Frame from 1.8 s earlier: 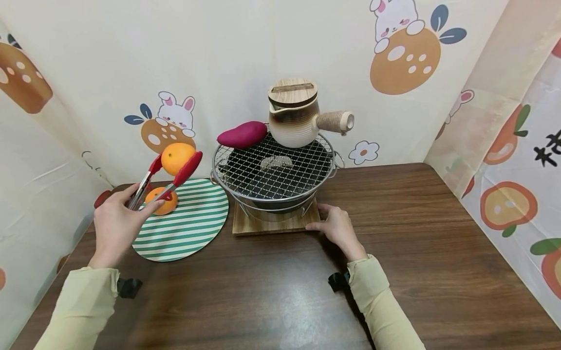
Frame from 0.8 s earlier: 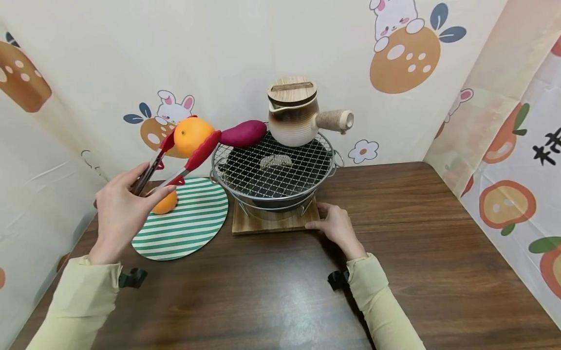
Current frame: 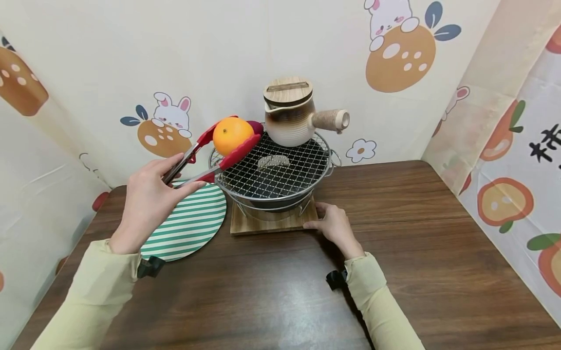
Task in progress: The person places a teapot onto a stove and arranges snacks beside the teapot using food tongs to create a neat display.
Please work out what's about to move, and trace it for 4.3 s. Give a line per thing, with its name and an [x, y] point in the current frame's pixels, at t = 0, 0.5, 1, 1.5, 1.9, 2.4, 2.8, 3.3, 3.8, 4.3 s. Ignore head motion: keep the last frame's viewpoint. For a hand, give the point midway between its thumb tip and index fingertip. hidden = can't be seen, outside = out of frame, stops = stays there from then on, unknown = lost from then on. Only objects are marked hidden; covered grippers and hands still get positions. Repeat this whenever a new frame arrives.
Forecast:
red-tipped metal tongs: [210, 172] [225, 170] [235, 171] [242, 168] [243, 167] [242, 168] [234, 167] [200, 156] [165, 162] [147, 176]
orange mandarin: [233, 137] [244, 141] [256, 147] [264, 148] stops
left hand: [191, 169] [203, 168] [213, 166] [221, 162] [222, 162] [221, 160] [210, 159] [176, 152] [136, 159] [121, 179]

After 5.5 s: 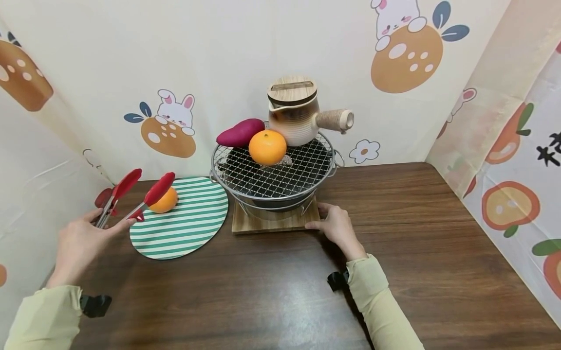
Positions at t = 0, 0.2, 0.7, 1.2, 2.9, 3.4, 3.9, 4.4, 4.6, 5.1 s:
red-tipped metal tongs: [142, 207] [141, 211] [147, 220] [149, 224] [153, 223] [150, 219] [151, 219] [158, 214] [162, 213] [166, 213]
orange mandarin: [162, 199] [162, 199] [162, 199] [162, 199] [163, 196] [163, 192] [165, 192] [169, 188] [171, 186] [175, 184]
left hand: [118, 221] [115, 221] [115, 229] [118, 234] [126, 232] [124, 228] [126, 227] [134, 221] [136, 221] [142, 219]

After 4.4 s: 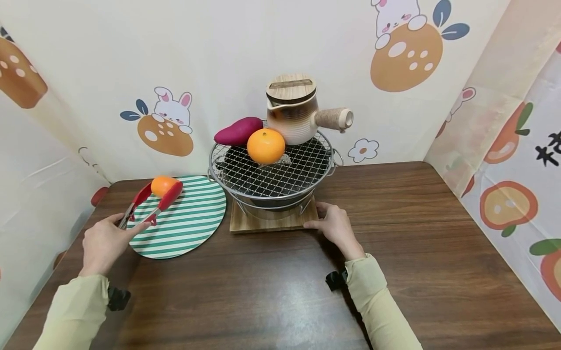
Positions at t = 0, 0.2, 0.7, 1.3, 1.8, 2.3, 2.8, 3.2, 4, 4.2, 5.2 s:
red-tipped metal tongs: [155, 213] [159, 212] [164, 212] [157, 211] [156, 208] [160, 204] [164, 202] [166, 202] [192, 190] stops
orange mandarin: [165, 188] [167, 186] [171, 185] [165, 180] [167, 171] [174, 163] [184, 156] [193, 157] [224, 153] stops
left hand: [130, 220] [133, 220] [139, 218] [130, 218] [130, 214] [133, 210] [135, 205] [137, 204] [166, 188] stops

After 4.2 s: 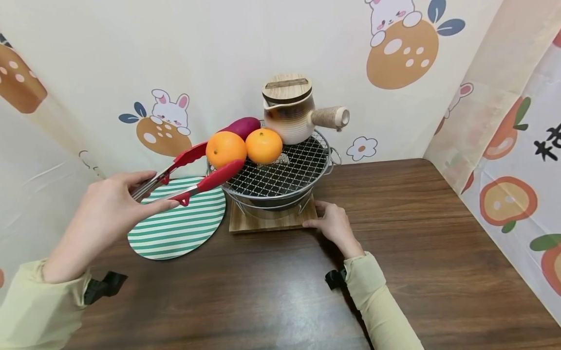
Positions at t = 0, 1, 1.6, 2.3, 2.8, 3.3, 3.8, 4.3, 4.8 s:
red-tipped metal tongs: [191, 193] [191, 193] [186, 193] [191, 193] [192, 195] [172, 185] [150, 184] [143, 192] [140, 199]
left hand: [166, 190] [165, 190] [163, 191] [167, 191] [167, 192] [142, 184] [121, 187] [118, 199] [114, 209]

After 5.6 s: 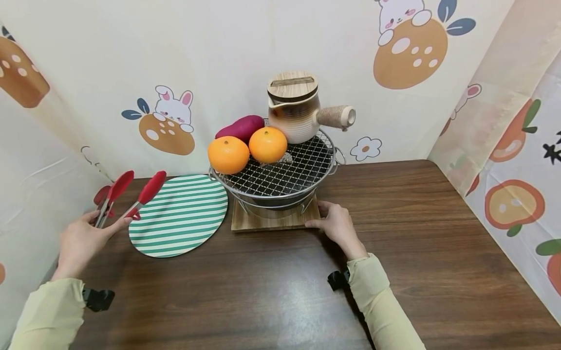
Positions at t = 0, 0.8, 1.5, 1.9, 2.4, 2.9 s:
left hand: [112, 220] [104, 225] stops

